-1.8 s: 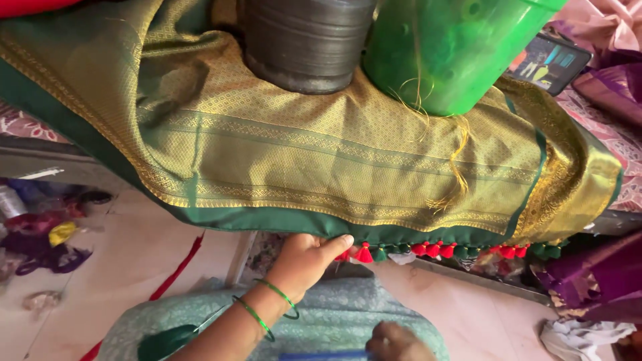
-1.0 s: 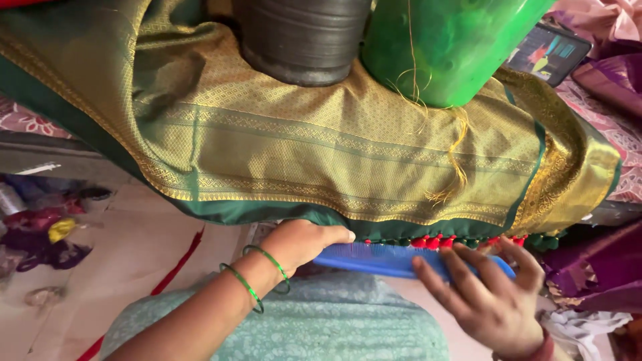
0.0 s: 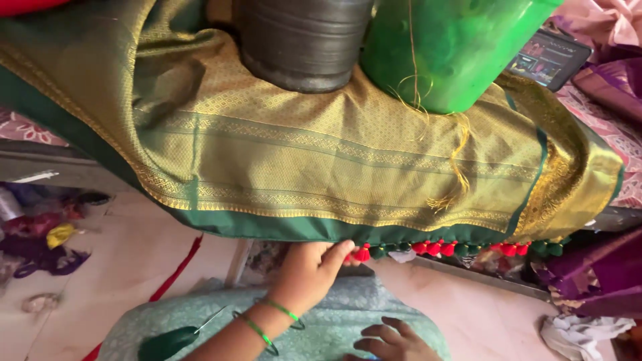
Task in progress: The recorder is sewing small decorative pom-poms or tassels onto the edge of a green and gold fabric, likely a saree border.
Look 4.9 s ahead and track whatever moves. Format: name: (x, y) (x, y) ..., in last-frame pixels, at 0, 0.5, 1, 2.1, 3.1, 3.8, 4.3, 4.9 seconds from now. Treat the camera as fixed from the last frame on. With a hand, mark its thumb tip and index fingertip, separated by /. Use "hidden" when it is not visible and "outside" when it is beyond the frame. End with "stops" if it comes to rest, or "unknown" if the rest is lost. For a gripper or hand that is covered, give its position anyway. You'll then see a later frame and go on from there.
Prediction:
thin gold thread strand: hidden hidden hidden hidden hidden hidden (423, 109) (379, 206)
left hand: (349, 246)/(350, 253) (343, 264)/(345, 259) (351, 247)/(353, 257) (341, 250)/(340, 245) (348, 251)/(354, 257) (356, 252)/(356, 252) (356, 251)/(359, 252) (357, 256)/(361, 265)
right hand: outside/(349, 353) (352, 241)/(343, 246) (347, 262)/(336, 255) (347, 261)/(349, 244) (358, 273)/(356, 268) (464, 126)/(468, 120) (429, 119)/(430, 128) (367, 266)/(372, 266)

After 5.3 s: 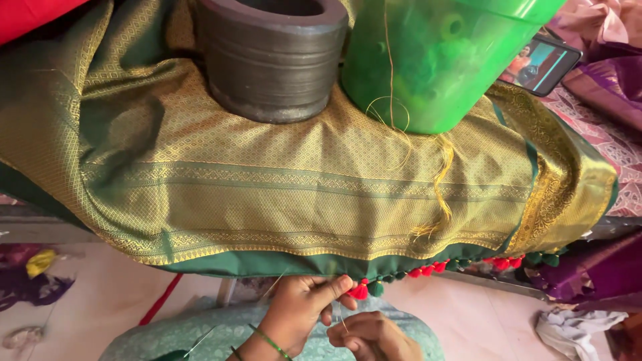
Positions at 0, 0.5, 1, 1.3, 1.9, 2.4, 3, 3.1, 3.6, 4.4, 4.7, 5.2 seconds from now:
thin gold thread strand: (341, 319) (386, 311) (440, 307) (440, 307) (382, 308) (343, 312) (331, 308) (332, 309) (333, 310) (352, 300) (343, 285) (343, 277)
small red tassel: (352, 292) (345, 286) (343, 286) (343, 284) (348, 286) (348, 285) (344, 282) (345, 280) (342, 277) (345, 283) (332, 295) (333, 282)
left hand: (347, 281)/(355, 285) (339, 274)/(348, 283) (336, 272)/(345, 282) (337, 270)/(346, 280) (344, 274)/(352, 285) (343, 274)/(348, 286) (338, 270)/(348, 277) (338, 268)/(347, 277) (335, 266)/(344, 276) (340, 275)/(348, 285) (338, 285)/(342, 289) (333, 287)/(334, 292)
right hand: (347, 335)/(349, 330) (449, 312)/(435, 314) (540, 306)/(527, 311) (552, 306)/(540, 313) (426, 309)/(418, 307) (349, 325)/(360, 311) (340, 325)/(352, 309) (338, 330)/(351, 309) (352, 339)/(367, 326) (365, 315)/(364, 311) (357, 296)/(349, 292) (362, 281)/(349, 273)

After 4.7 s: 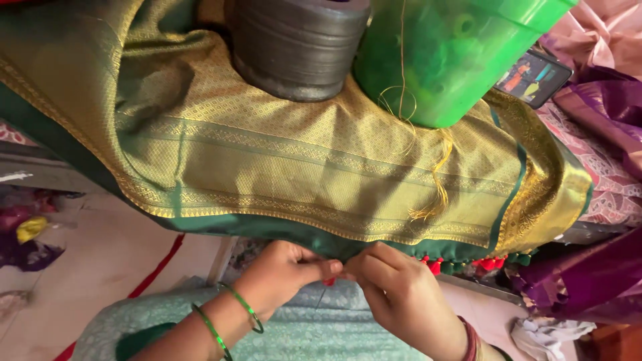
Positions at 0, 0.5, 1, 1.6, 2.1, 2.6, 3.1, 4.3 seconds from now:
thin gold thread strand: (343, 269) (344, 260) (318, 254) (338, 275) (335, 277) (317, 248) (329, 262) (330, 258)
small red tassel: (330, 280) (332, 267) (325, 266) (317, 265) (320, 265) (319, 263) (318, 261) (316, 258)
left hand: (337, 270)/(339, 275) (332, 271)/(332, 277) (322, 267)/(326, 261) (328, 267)/(332, 271) (327, 269)/(330, 270) (318, 268)/(323, 256) (328, 267)/(331, 267) (327, 263)/(327, 262)
right hand: (358, 276)/(352, 272) (364, 262)/(354, 252) (323, 262)/(315, 249) (336, 267)/(333, 249) (360, 295)/(347, 288) (325, 249)/(321, 240) (342, 273)/(338, 260) (340, 257)/(342, 254)

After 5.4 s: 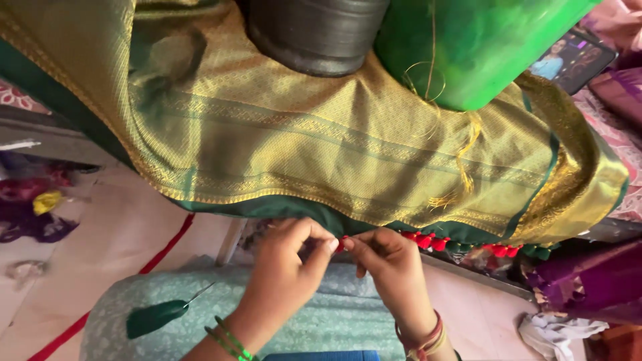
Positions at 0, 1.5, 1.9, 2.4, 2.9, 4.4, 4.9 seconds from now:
thin gold thread strand: (339, 242) (341, 235) (354, 246) (361, 245) (348, 237) (354, 249) (358, 246)
small red tassel: (339, 246) hidden hidden hidden hidden (361, 262) (365, 248)
left hand: (334, 243)/(326, 241) (342, 252)/(339, 252) (352, 258)/(350, 258) (352, 273)/(353, 268) (362, 282)/(357, 267) (340, 238)/(330, 241) (343, 250)/(339, 254)
right hand: (350, 243)/(348, 244) (355, 254)/(349, 240) (366, 256)/(366, 244) (379, 234)/(380, 233) (365, 258)/(366, 253) (381, 266)/(367, 256) (375, 257)/(374, 250)

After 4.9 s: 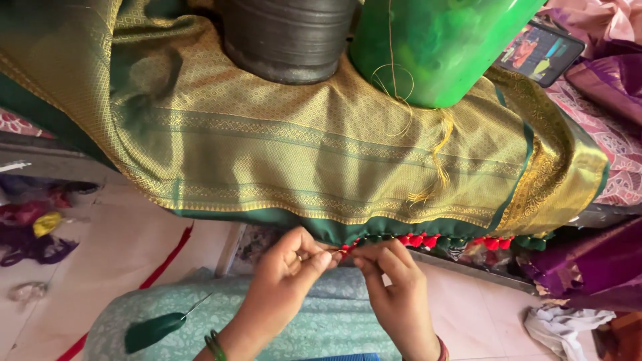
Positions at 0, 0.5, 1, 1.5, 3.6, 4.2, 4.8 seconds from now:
thin gold thread strand: (342, 252) (341, 256) (337, 252) (335, 246) (327, 256) (319, 253) (315, 248)
small red tassel: (342, 252) (324, 244) stops
left hand: (327, 256)/(323, 260) (343, 271)/(343, 259) (331, 259)/(328, 255) (337, 266)/(332, 256) (326, 268)/(324, 272) (316, 259)/(309, 262) (307, 254)/(302, 256)
right hand: (359, 261)/(357, 254) (362, 268)/(356, 259) (345, 255)/(345, 240) (350, 258)/(345, 245) unknown

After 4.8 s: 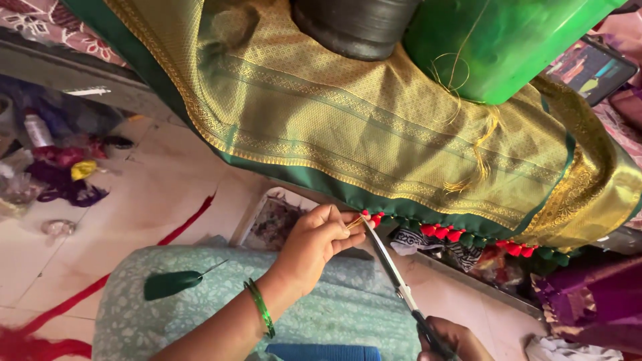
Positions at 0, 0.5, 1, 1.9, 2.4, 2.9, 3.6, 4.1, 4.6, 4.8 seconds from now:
black-handled scissors: (404, 293) (446, 287) (444, 273) (434, 265) (373, 336) (390, 287) stops
thin gold thread strand: (353, 224) (352, 226) (351, 229) (349, 233) (310, 269) (322, 272) hidden hidden hidden hidden
small red tassel: (365, 217) (365, 213) (363, 219) (363, 219) (363, 219) (363, 219) (370, 221) (361, 220) (369, 208) (367, 193)
left hand: (345, 228)/(340, 229) (368, 206)/(365, 209) (345, 238)/(346, 237) (339, 240)/(337, 239) (301, 278)/(305, 273) (309, 278)/(308, 277) (372, 210)/(372, 216) (367, 207)/(368, 215) (370, 216)/(364, 217) (371, 202)/(359, 185)
right hand: (420, 359)/(431, 351) (465, 347)/(484, 325) (495, 331)/(501, 297) (486, 314)/(486, 283) (399, 345)/(394, 330) (369, 288)/(367, 279) unknown

